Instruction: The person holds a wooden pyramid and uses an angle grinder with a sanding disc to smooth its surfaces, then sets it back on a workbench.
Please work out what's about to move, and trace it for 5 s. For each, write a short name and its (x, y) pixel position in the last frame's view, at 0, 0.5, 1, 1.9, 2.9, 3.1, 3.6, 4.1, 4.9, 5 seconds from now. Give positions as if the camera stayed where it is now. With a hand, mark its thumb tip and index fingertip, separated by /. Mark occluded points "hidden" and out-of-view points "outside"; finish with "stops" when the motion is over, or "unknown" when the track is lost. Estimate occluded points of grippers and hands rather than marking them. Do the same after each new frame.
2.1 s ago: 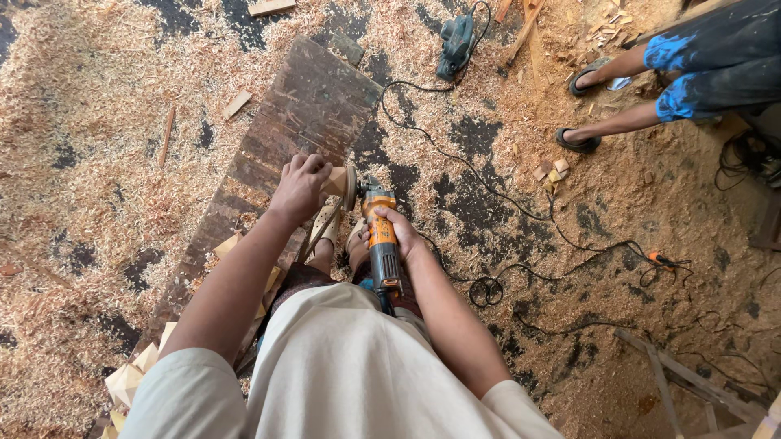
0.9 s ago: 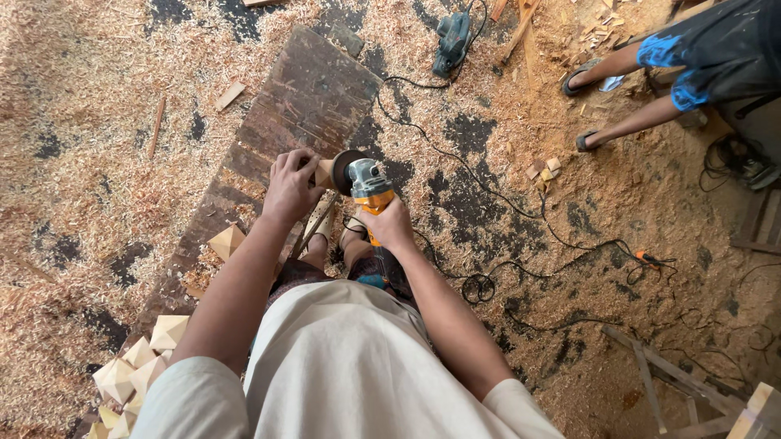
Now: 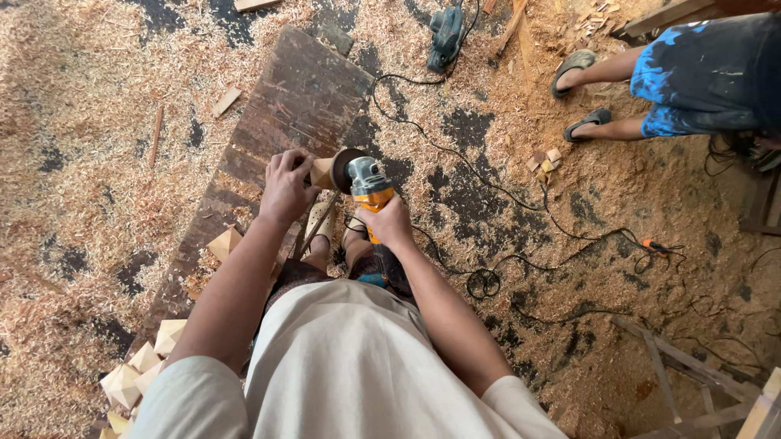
orange angle grinder: (373, 200) (370, 200) (400, 202) (378, 204) (381, 200) (386, 201) (381, 197) (396, 203) (370, 197) (371, 198)
right hand: (360, 211)/(375, 204) (358, 211)/(375, 201) (384, 211)/(396, 210) (363, 214)/(374, 209) (364, 208)/(383, 204) (370, 208)/(382, 201) (366, 207)/(377, 204) (381, 212)/(387, 208) (354, 209)/(374, 196) (355, 208)/(377, 195)

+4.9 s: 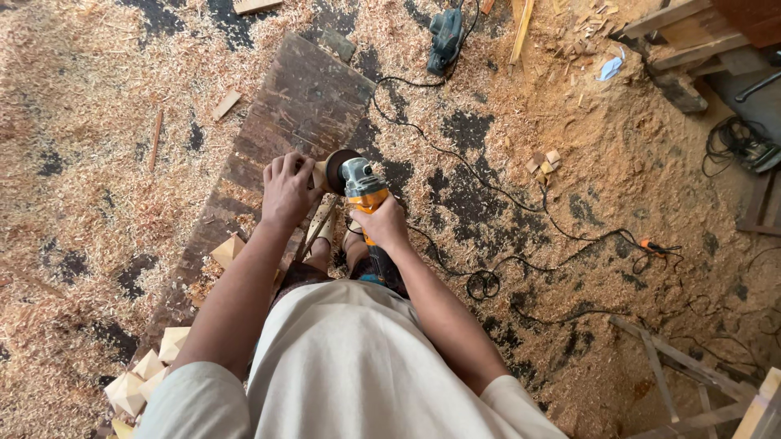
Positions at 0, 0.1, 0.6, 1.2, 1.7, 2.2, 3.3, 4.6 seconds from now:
orange angle grinder: (369, 201) (369, 202) (398, 201) (374, 203) (367, 202) (406, 199) (329, 264) (340, 257)
wooden pyramid: (321, 176) (322, 175) (314, 175) (318, 174) (315, 176) (314, 179) outside outside
wooden pyramid: (227, 252) (227, 252) (227, 252) (227, 252) (227, 252) (227, 252) (227, 252) (238, 273)
left hand: (322, 192)/(311, 160) (323, 193)/(311, 160) (324, 202)/(292, 167) (315, 196)/(303, 157) (316, 196)/(306, 161) (313, 201)/(299, 165) outside (213, 327)/(188, 310)
right hand: (352, 213)/(372, 199) (354, 212)/(375, 199) (384, 210)/(394, 208) (360, 212)/(370, 204) (352, 214)/(372, 200) (390, 207)/(399, 203) (313, 266)/(308, 249) (328, 265)/(326, 247)

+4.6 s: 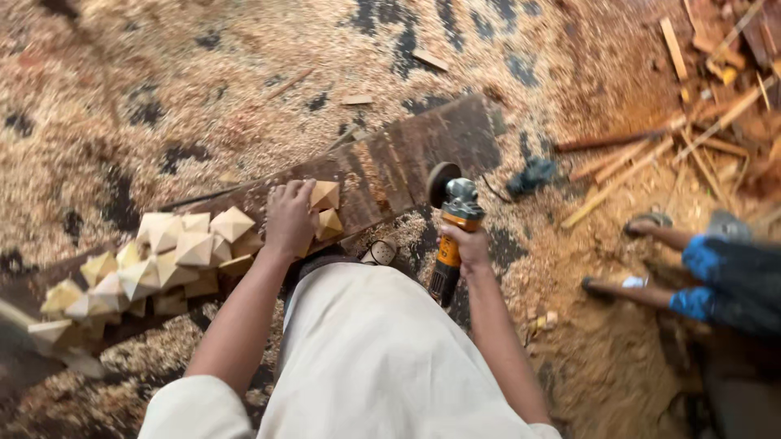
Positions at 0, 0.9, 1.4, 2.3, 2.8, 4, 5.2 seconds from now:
orange angle grinder: (455, 232) (469, 239) (451, 238) (447, 236) (450, 246) (445, 243) (448, 251)
wooden pyramid: (325, 195) (424, 173) (426, 178) (424, 181) (420, 177) stops
left hand: (312, 210)/(310, 182) (438, 173)/(460, 149) (448, 172)/(460, 154) (447, 173)/(458, 159) (452, 183)/(453, 154) (438, 179)/(451, 162) (431, 183)/(443, 159)
right hand: (443, 230)/(447, 218) (479, 221)/(464, 222) (470, 218)/(447, 218) (466, 217)/(442, 215) (469, 228)/(446, 226) (463, 223)/(439, 222) (464, 231)/(442, 232)

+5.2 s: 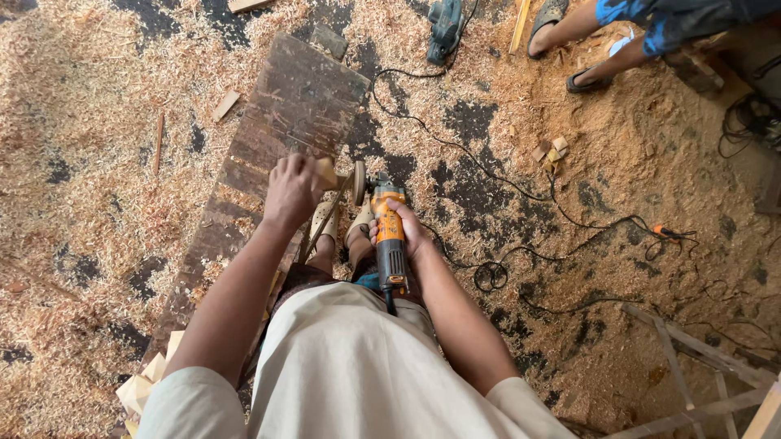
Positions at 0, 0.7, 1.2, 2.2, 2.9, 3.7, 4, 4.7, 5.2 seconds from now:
orange angle grinder: (389, 229) (379, 226) (378, 224) (378, 226) (380, 227) (385, 203) (378, 199) stops
right hand: (388, 202)/(373, 214) (376, 201)/(364, 215) (375, 198)/(365, 211) (375, 200)/(364, 214) (375, 200)/(365, 215) (371, 213)/(372, 202) (363, 210)/(367, 204) stops

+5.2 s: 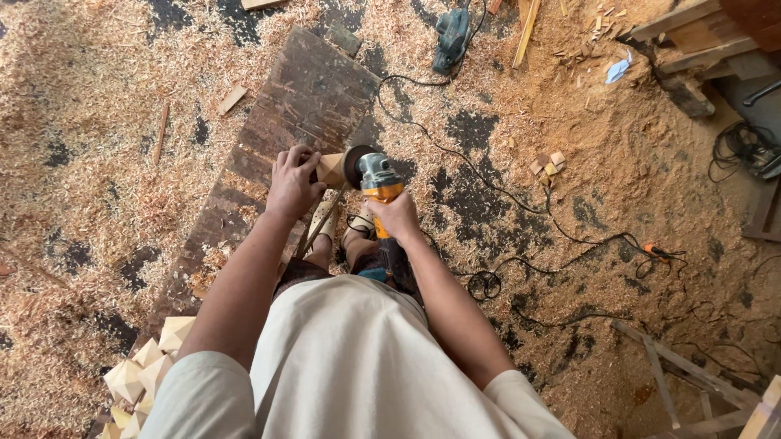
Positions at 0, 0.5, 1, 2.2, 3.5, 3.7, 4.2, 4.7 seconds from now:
orange angle grinder: (384, 196) (373, 195) (403, 200) (375, 197) (387, 198) (377, 194) (376, 195) (407, 199)
left hand: (322, 188)/(315, 155) (322, 187)/(314, 154) (328, 194)/(297, 158) (324, 188)/(317, 155) (320, 184)/(315, 149) (324, 186)/(316, 152) (325, 185)/(318, 153) (334, 192)/(307, 156)
right hand: (367, 204)/(376, 200) (359, 205)/(370, 198) (389, 205)/(396, 203) (361, 207)/(369, 202) (372, 207)/(377, 201) (363, 205)/(370, 199) (360, 205)/(372, 200) (392, 203)/(398, 201)

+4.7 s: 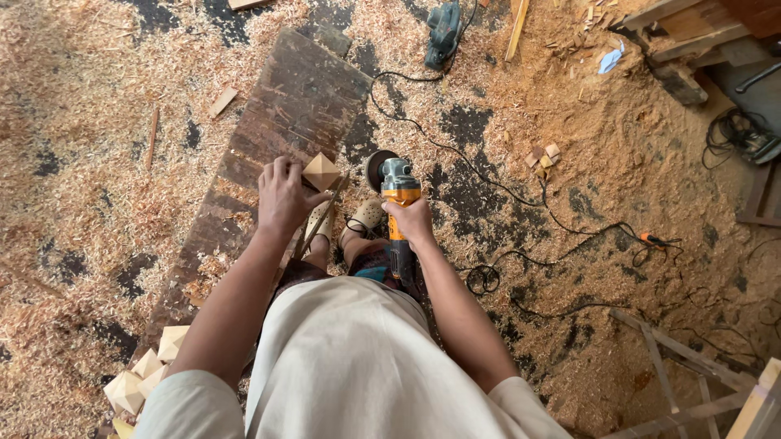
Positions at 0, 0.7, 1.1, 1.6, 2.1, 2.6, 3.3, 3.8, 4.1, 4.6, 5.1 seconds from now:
orange angle grinder: (400, 201) (375, 198) (367, 196) (387, 197) (409, 202) (401, 199) (387, 223) (360, 226) (358, 234) (347, 231) (355, 230)
wooden pyramid: (321, 172) (319, 169) (316, 169) (320, 168) (317, 172) (291, 204) (198, 438) outside outside outside hidden
left hand: (326, 198)/(297, 162) (312, 190)/(304, 152) (315, 190)/(307, 155) (315, 190)/(303, 154) (312, 190)/(300, 150) (304, 216)/(280, 192) (228, 371)/(209, 378) outside outside (237, 357)/(206, 355) (250, 312)/(227, 298)
right hand: (386, 206)/(392, 203) (363, 209)/(367, 203) (352, 209)/(363, 202) (372, 205)/(380, 202) (394, 208)/(400, 206) (386, 206)/(390, 197) (378, 235)/(374, 222) (354, 240)/(352, 226) (353, 247)/(348, 231) (342, 245)/(339, 231) (345, 248)/(347, 235)

